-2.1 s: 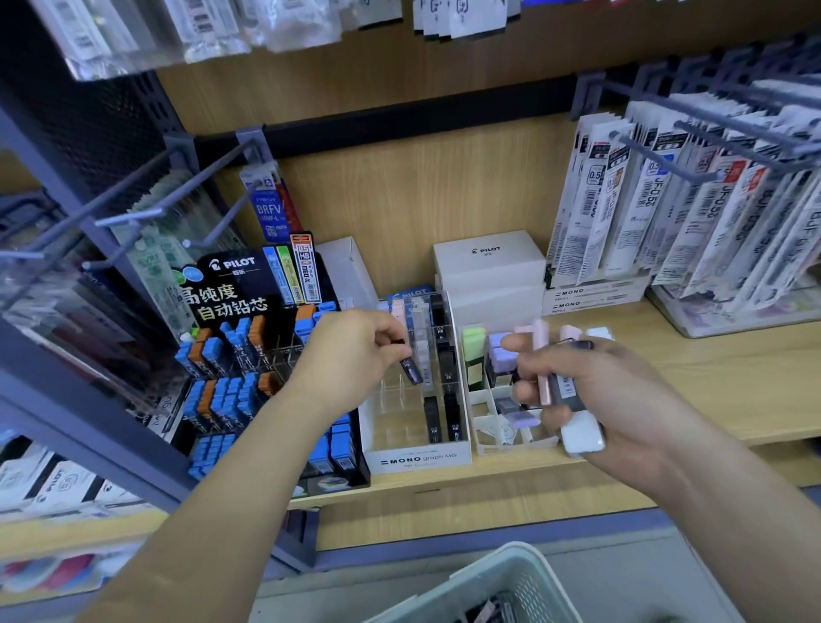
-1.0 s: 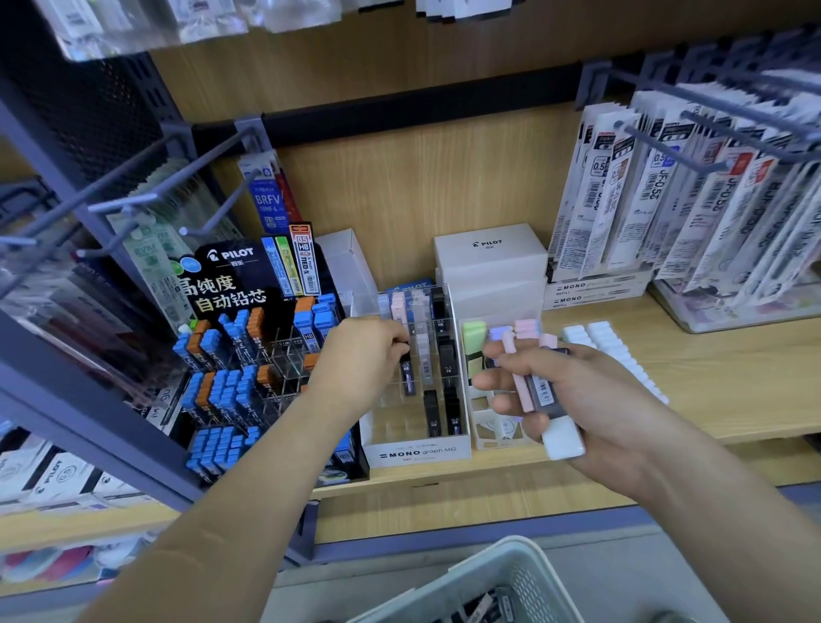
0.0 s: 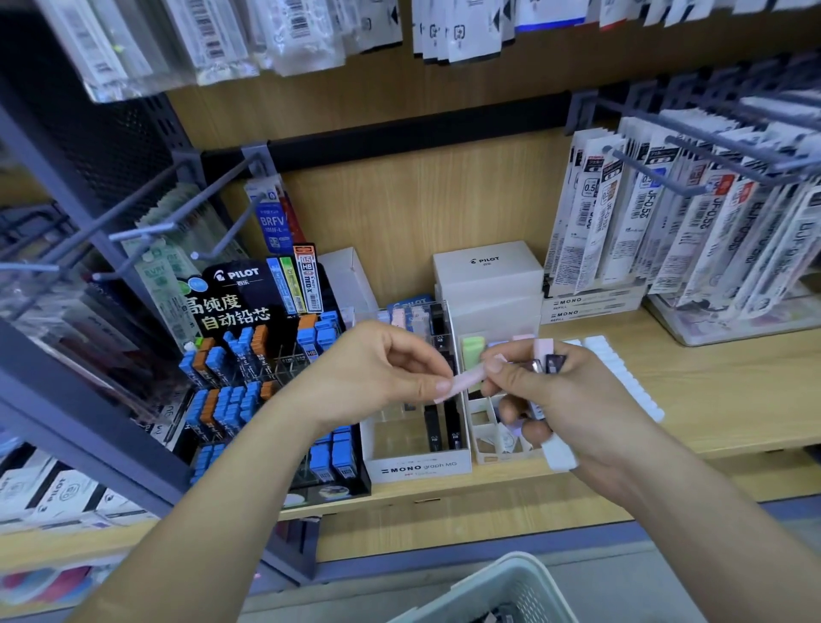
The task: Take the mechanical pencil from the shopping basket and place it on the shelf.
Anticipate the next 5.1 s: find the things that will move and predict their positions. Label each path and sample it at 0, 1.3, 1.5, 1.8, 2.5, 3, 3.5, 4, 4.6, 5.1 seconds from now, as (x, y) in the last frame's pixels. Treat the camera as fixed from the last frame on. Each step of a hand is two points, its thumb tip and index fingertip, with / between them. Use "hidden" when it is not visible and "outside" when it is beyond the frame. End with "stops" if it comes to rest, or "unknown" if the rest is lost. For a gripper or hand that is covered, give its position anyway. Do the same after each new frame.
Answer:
pink pencil lead case: (463, 382) (374, 317) (373, 325) (363, 331) (373, 355) (370, 346) (367, 337) stops
clear lead case with white cap: (553, 444) (526, 366) (527, 368) (526, 372) (508, 376) (479, 362) (465, 392) (446, 364) (605, 375) (590, 348)
pink pencil lead case: (543, 351) (557, 341) (556, 341) (553, 344) (534, 358) (537, 370) (516, 385) (654, 312) (752, 333) (727, 332)
black pencil lead case: (554, 365) (573, 395) (575, 398) (572, 401) (557, 408) (560, 402) (544, 418) (696, 366) (815, 388) outside
left hand: (453, 393)/(453, 380) (359, 300)/(368, 290) (352, 309)/(371, 300) (342, 319)/(360, 314) (322, 362)/(347, 348) (446, 303)/(452, 316) (452, 396)/(488, 344) (455, 354)/(458, 317) (615, 375)/(618, 363) (595, 376)/(594, 394)
right hand: (485, 364)/(479, 367) (520, 340)/(502, 344) (519, 343)/(507, 344) (516, 344)/(504, 345) (500, 355)/(486, 355) (478, 377)/(480, 360) (472, 396)/(468, 384) (651, 302)/(617, 299) (748, 327)/(725, 309) (726, 320)/(717, 327)

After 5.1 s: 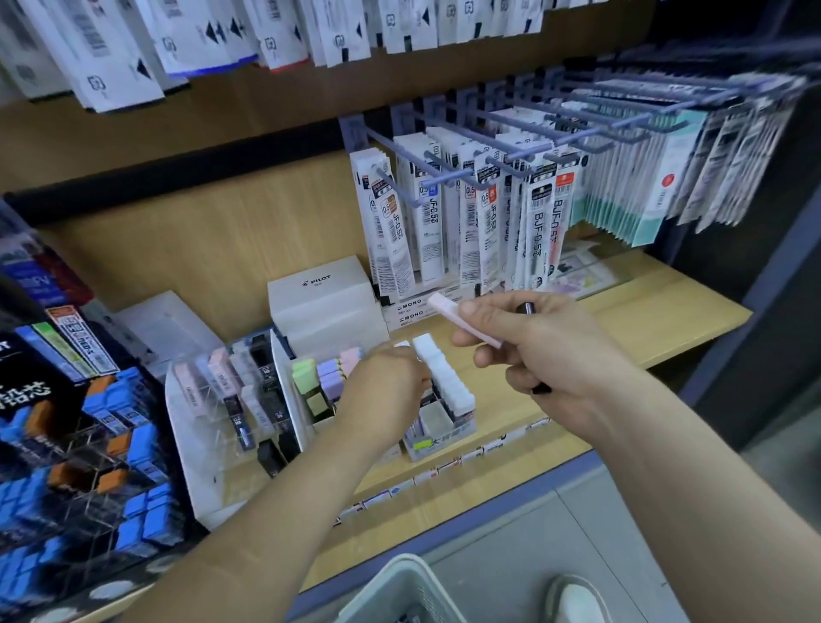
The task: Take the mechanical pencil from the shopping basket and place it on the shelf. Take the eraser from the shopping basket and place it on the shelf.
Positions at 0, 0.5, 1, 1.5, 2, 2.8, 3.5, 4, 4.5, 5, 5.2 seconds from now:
pink pencil lead case: (464, 321) (423, 337) (256, 348) (251, 404) (184, 385) (221, 418) (229, 419) hidden hidden hidden hidden
black pencil lead case: (534, 353) (491, 353) (410, 396) (291, 396) (328, 413) (296, 392) (300, 386) (272, 402) (222, 409) (231, 407) (232, 406)
left hand: (414, 375)/(415, 391) (397, 337)/(411, 322) (213, 327)/(223, 337) (204, 391)/(206, 389) (140, 378)/(140, 375) (197, 398)/(203, 405) (197, 394)/(214, 388) (228, 378)/(247, 371) (205, 398)/(209, 382) (222, 404)/(227, 387) (196, 396)/(209, 384)
right hand: (459, 311)/(459, 318) (421, 319)/(426, 337) (364, 374)/(348, 351) (226, 429)/(220, 406) (286, 387)/(274, 356) (268, 371)/(265, 386) (278, 392)/(267, 372) (234, 412)/(250, 382) (305, 389)/(287, 386) (316, 429)/(299, 438) (351, 455)/(335, 469)

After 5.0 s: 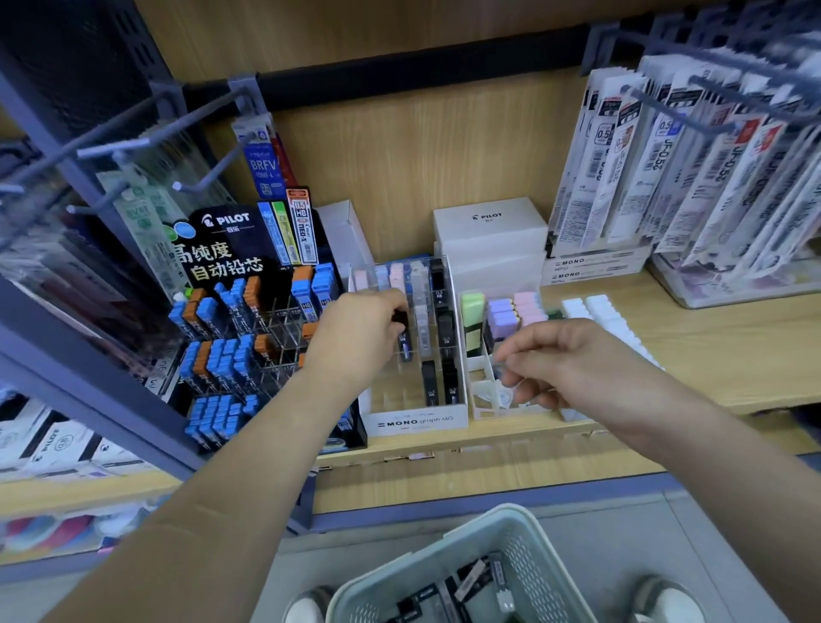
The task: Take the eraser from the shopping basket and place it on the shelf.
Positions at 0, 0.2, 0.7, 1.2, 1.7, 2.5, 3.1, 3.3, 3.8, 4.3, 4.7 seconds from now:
purple pencil lead case: hidden hidden hidden hidden hidden (458, 609) (442, 543) (438, 495) (464, 388) (502, 422) (529, 363)
light blue pencil lead case: hidden hidden hidden hidden hidden (441, 610) (419, 540) (411, 490) (443, 362) (480, 382) (698, 282)
lead case with green cap: hidden hidden outside hidden hidden outside outside outside (610, 398) (541, 316) (815, 232)
lead case with green cap: hidden hidden outside hidden hidden outside outside outside (659, 452) (579, 359) outside
black pencil lead case: hidden hidden hidden hidden hidden hidden hidden hidden (662, 347) (567, 280) outside
pink pencil lead case: hidden hidden hidden hidden hidden hidden outside outside (563, 380) (675, 302) (759, 243)
left hand: (401, 317)/(404, 302) (389, 303)/(396, 295) (436, 564)/(438, 586) outside outside outside (441, 552)/(452, 575) (433, 498)/(453, 529) (449, 380)/(457, 406) (500, 401)/(508, 414) (506, 346)/(505, 331)
right hand: (512, 362)/(495, 365) (539, 397)/(524, 406) (518, 594)/(505, 595) outside/(490, 616) outside outside outside (464, 622)/outside (551, 419)/(539, 418) (484, 347)/(513, 366) (724, 248)/(732, 267)

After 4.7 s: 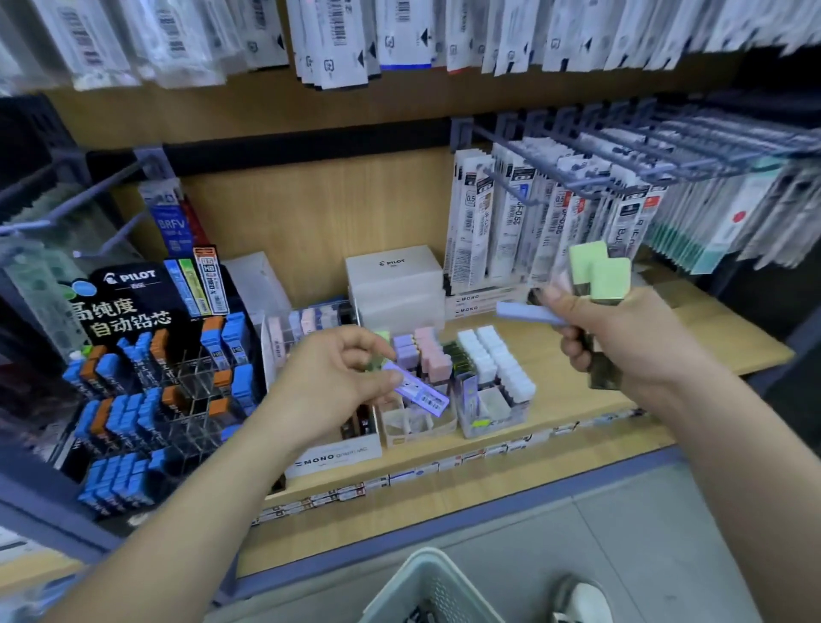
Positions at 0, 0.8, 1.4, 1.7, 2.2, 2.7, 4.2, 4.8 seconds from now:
purple pencil lead case: (416, 388) (479, 388) (480, 398) (478, 398) stops
light blue pencil lead case: (530, 313) (540, 337) (531, 358) (529, 368) (471, 359) (353, 314) (285, 315) (296, 337)
lead case with green cap: (589, 276) (596, 294) (580, 321) (563, 320) (556, 305) (496, 322) (400, 320) (383, 334)
lead case with green cap: (608, 315) (620, 337) (602, 362) (587, 364) (570, 355) (526, 370) (419, 361) (406, 368)
black pencil lead case: (617, 251) (622, 273) (603, 302) (587, 303) hidden hidden hidden hidden
pink pencil lead case: (562, 284) (574, 304) (558, 329) (543, 332) (538, 348) (492, 368) (396, 376) (386, 393)
left hand: (396, 376)/(394, 363) (474, 362)/(476, 358) (473, 362)/(477, 368) (516, 365)/(516, 363) (479, 369)/(485, 330) (343, 307)/(371, 296) (279, 308)/(282, 294) (268, 347)/(283, 341)
right hand: (540, 289)/(551, 301) (553, 307)/(563, 321) (537, 333)/(550, 350) (522, 332)/(532, 351) (517, 306)/(508, 338) (460, 341)/(454, 353) (363, 341)/(364, 358) (349, 361)/(352, 379)

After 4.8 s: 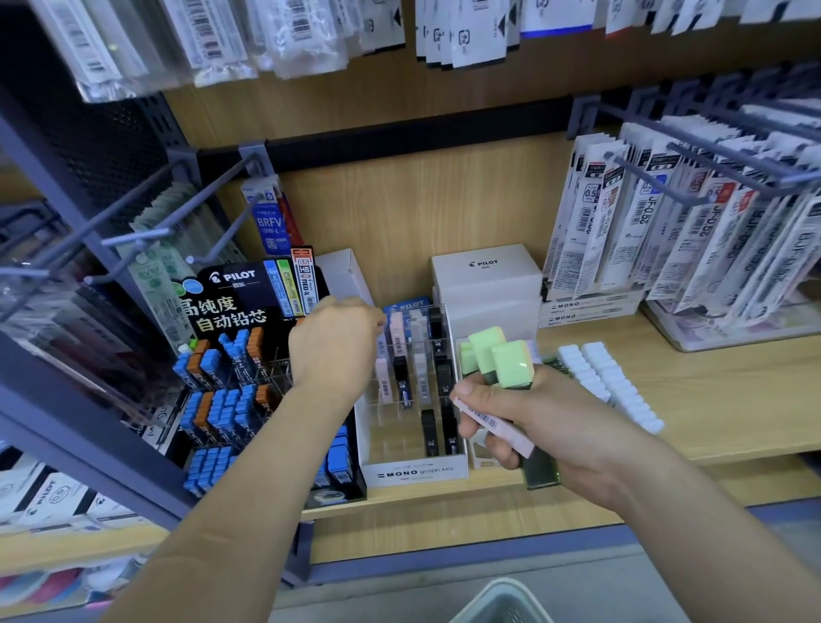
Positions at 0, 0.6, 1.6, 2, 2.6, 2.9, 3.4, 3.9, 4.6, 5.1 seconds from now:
lead case with green cap: (490, 355) (481, 367) (477, 366) (478, 362) (479, 372) stops
lead case with green cap: (523, 402) hidden (623, 334) (605, 347) (541, 352) (526, 334) (471, 339) (483, 369) (478, 372) (474, 357)
black pencil lead case: hidden hidden (642, 305) (619, 312) (559, 343) (557, 329) (639, 314) (617, 332) (579, 350) (533, 364)
pink pencil lead case: (494, 425) (507, 449) (607, 371) (596, 383) (565, 424) (566, 403) (619, 359) (598, 368) (580, 379) (541, 385)
left hand: (354, 351)/(370, 345) (485, 349)/(493, 344) (478, 344)/(483, 339) (468, 355)/(470, 356) (526, 323)/(522, 322) (497, 300)/(509, 288) (462, 312)/(476, 300) (484, 358)/(492, 354) (473, 351)/(478, 354) (492, 321)/(504, 336)
right hand: (451, 384)/(454, 404) (442, 407)/(443, 409) (576, 337)/(577, 345) (557, 349)/(554, 354) (508, 385)/(520, 397) (532, 367)/(516, 387) (611, 298)/(579, 343) (594, 316)/(552, 353) (564, 339)/(528, 352) (529, 372)/(508, 364)

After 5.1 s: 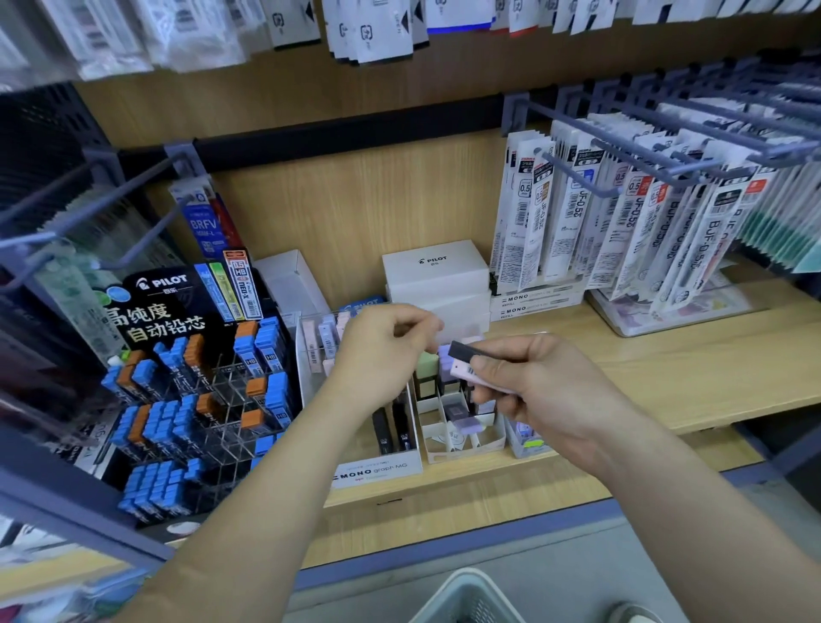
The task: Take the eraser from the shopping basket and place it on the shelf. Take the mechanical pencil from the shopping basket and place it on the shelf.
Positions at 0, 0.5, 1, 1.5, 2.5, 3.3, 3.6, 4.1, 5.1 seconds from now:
black pencil lead case: (472, 356) (446, 329) (376, 407) (353, 403) (362, 439) (353, 439) (348, 440) (348, 440) hidden
pink pencil lead case: (480, 376) (520, 324) (521, 350) (489, 366) (443, 385) (416, 382) (336, 339) (320, 374) (316, 395)
left hand: (434, 316)/(446, 330) (421, 327)/(420, 321) (374, 386)/(366, 387) (352, 377)/(352, 372) (362, 408)/(354, 417) (420, 412)/(411, 394) (318, 331)/(322, 317) (327, 364)/(325, 358) (354, 485)/(364, 487)
right hand: (468, 364)/(448, 357) (518, 325)/(521, 307) (500, 360)/(490, 341) (472, 365)/(472, 351) (448, 385)/(439, 356) (418, 380)/(413, 353) (416, 364)/(411, 366) (423, 375)/(410, 377) (457, 506)/(448, 525)

